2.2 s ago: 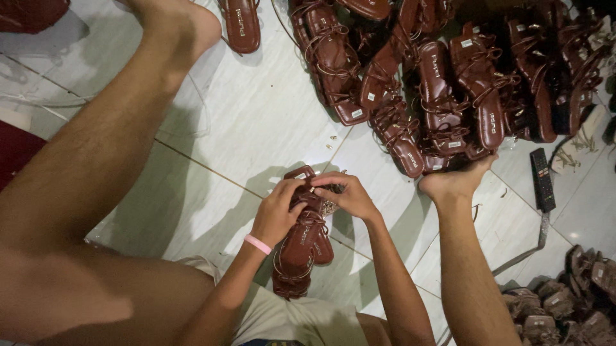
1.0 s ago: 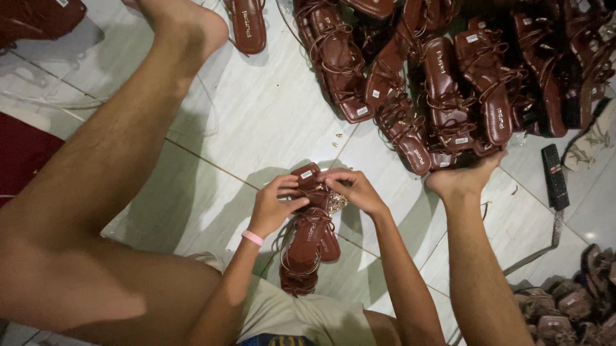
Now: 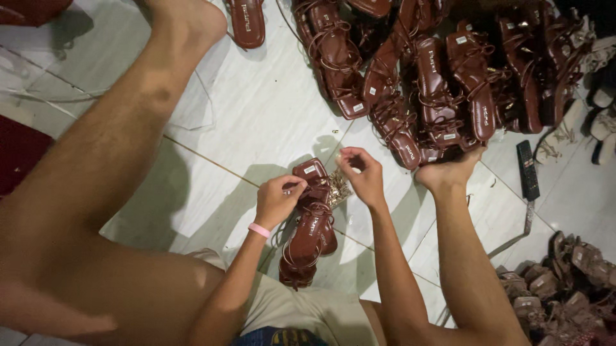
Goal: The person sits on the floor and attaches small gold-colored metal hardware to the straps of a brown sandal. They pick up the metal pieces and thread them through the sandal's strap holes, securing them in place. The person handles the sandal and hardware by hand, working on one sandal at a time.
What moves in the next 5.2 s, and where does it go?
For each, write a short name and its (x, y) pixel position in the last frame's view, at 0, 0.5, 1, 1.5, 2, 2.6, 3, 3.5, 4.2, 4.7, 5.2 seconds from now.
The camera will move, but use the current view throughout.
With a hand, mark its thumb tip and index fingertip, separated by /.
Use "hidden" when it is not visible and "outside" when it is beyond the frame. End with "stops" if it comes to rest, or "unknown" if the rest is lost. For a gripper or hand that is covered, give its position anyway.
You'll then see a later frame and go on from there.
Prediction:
small gold metal cord end: (340, 154) (305, 175) hidden hidden hidden hidden hidden hidden hidden hidden hidden
left hand: (304, 185)/(302, 183) (297, 176)/(298, 173) (285, 172)/(286, 170) (295, 183)/(296, 178) (302, 189)/(304, 183) (303, 188)/(303, 178) (299, 185)/(297, 176) (293, 185)/(292, 179) (295, 188)/(294, 176) (317, 212)/(317, 206) (317, 211)/(313, 205)
right hand: (338, 162)/(341, 152) (306, 183)/(310, 158) (306, 188)/(308, 178) (309, 192)/(309, 188) (314, 190)/(313, 187) (316, 191)/(314, 189) (350, 180)/(346, 179) (316, 215)/(323, 204) (313, 217)/(316, 212) stops

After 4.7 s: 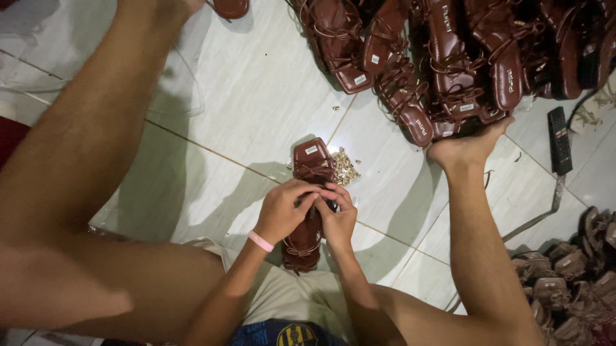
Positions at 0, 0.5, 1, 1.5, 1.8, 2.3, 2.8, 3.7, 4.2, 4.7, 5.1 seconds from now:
left hand: (315, 194)/(315, 187) (315, 192)/(311, 185) (316, 195)/(319, 189) (315, 191)/(315, 185) (313, 190)/(314, 185) (312, 190)/(316, 188) (303, 194)/(314, 192) (313, 189)/(311, 192) (312, 190)/(310, 192) (289, 165)/(291, 160) (283, 165)/(282, 160)

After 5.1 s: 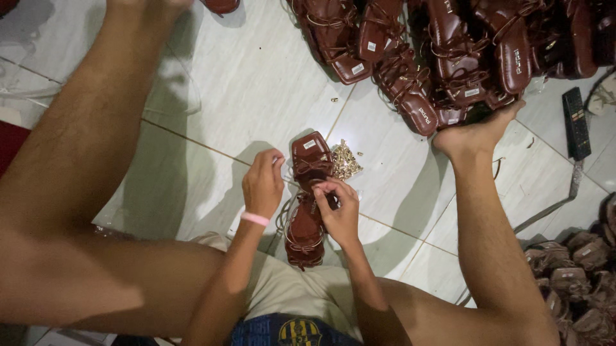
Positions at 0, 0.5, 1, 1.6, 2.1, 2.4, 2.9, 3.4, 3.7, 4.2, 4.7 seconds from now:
left hand: (281, 160)/(281, 155) (310, 191)/(314, 181) (316, 194)/(313, 193) (312, 196)/(312, 191) (313, 199)/(314, 190) (311, 199)/(315, 190) (312, 197)/(314, 190) stops
right hand: (317, 191)/(320, 188) (323, 191)/(321, 189) (326, 191)/(322, 188) (324, 194)/(320, 190) (327, 195)/(320, 192) (328, 197)/(321, 192) (324, 198)/(319, 189) stops

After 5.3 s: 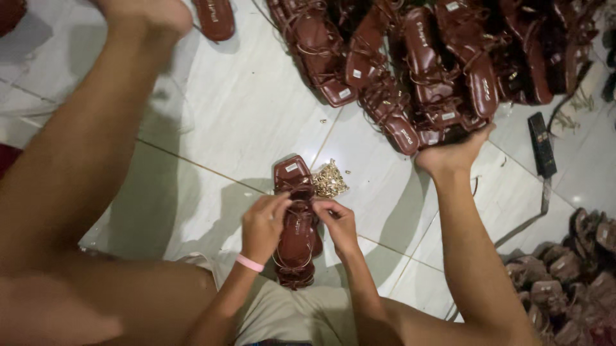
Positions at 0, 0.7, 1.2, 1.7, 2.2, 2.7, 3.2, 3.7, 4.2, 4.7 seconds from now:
left hand: (286, 204)/(287, 193) (280, 189)/(278, 184) (280, 191)/(280, 186) (284, 195)/(282, 190) (285, 194)/(283, 191) (285, 195)/(283, 192) (285, 195)/(284, 194) (287, 196)/(285, 196) (285, 195)/(285, 193) (274, 196)/(275, 191)
right hand: (316, 207)/(313, 205) (287, 194)/(287, 189) (289, 193)/(290, 188) (289, 192)/(291, 189) (289, 194)/(290, 190) stops

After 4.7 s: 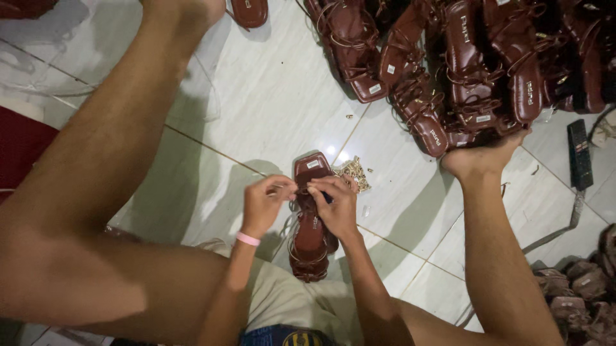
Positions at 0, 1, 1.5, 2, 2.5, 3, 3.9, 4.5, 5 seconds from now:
left hand: (295, 187)/(296, 182) (310, 191)/(308, 187) (312, 191)/(312, 189) (313, 190)/(313, 188) (314, 194)/(315, 189) (320, 192)/(319, 185) (315, 193)/(314, 188) stops
right hand: (311, 190)/(311, 185) (317, 193)/(316, 181) (319, 192)/(319, 187) (319, 194)/(317, 184) (319, 194)/(319, 184) (324, 190)/(326, 182) (323, 194)/(321, 183) (321, 193)/(316, 183) (318, 192)/(317, 180)

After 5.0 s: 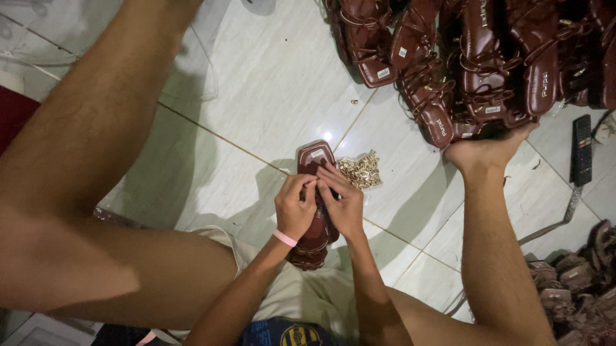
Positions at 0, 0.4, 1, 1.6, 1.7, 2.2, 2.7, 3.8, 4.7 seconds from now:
left hand: (312, 182)/(312, 178) (312, 183)/(313, 178) (312, 184)/(313, 179) (310, 182)/(304, 174) (306, 179)/(303, 174) (300, 174)/(301, 168) (293, 170)/(293, 160) (308, 177)/(305, 174) (306, 176)/(309, 169)

